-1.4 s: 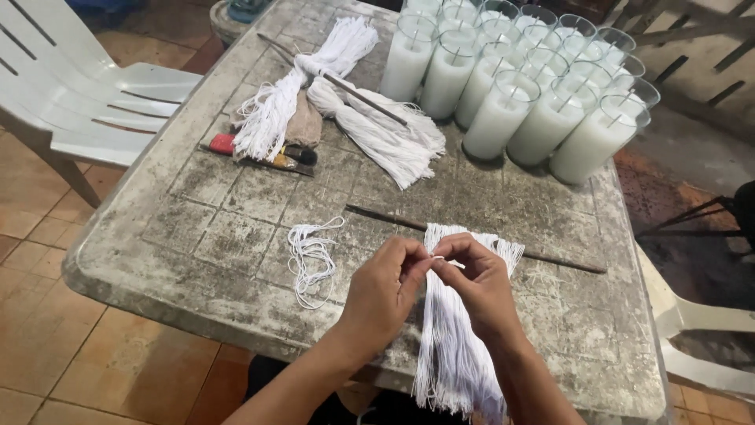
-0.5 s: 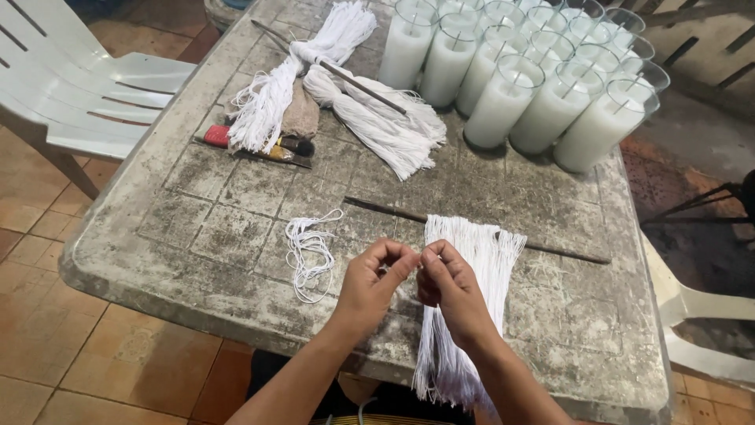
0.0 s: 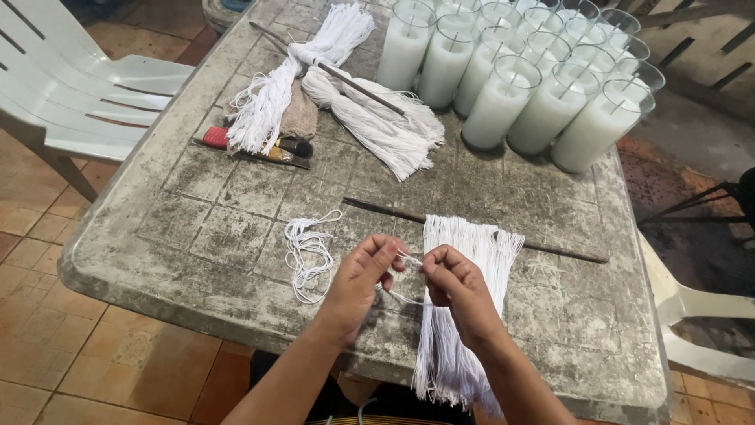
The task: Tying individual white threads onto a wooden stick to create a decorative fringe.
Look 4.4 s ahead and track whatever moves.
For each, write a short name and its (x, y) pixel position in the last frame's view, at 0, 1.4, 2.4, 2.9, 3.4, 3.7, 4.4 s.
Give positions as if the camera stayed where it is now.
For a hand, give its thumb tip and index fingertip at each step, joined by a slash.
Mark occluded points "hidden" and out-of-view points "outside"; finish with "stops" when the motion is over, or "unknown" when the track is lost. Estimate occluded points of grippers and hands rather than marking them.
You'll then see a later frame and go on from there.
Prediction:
single white thread: (408, 260) (423, 269) (401, 256) (362, 302) (371, 291) (412, 235) (399, 240)
left hand: (391, 247)/(402, 254) (419, 290)/(405, 287) (300, 256)/(310, 257) (307, 261)/(307, 256) (349, 266)/(361, 233) (342, 227)/(347, 202) (405, 243)/(409, 213)
right hand: (426, 264)/(423, 268) (461, 231)/(423, 232) (571, 192)/(563, 231) (330, 308)/(327, 286) (343, 247)/(347, 236) (529, 222)/(545, 207) (413, 218)/(418, 209)

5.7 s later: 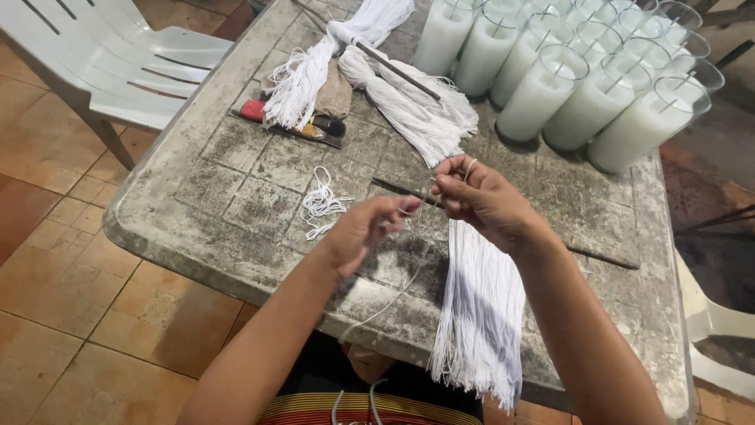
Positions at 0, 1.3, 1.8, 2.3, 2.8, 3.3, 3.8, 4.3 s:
single white thread: (422, 236) (414, 251) (387, 282) (390, 263) (426, 250) (499, 249) (509, 240) (430, 223)
left hand: (396, 210)/(394, 222) (358, 257)/(357, 254) (381, 290)/(369, 281) (387, 235)/(399, 215) (371, 287)/(369, 272) (374, 276)/(371, 273) (410, 261)/(405, 259) (423, 226)/(420, 219)
right hand: (444, 177)/(444, 170) (463, 226)/(466, 218) (392, 292)/(398, 272) (394, 257)/(398, 248) (482, 183)/(489, 179) (677, 144)/(667, 139) (675, 144)/(664, 143) (432, 233)/(426, 234)

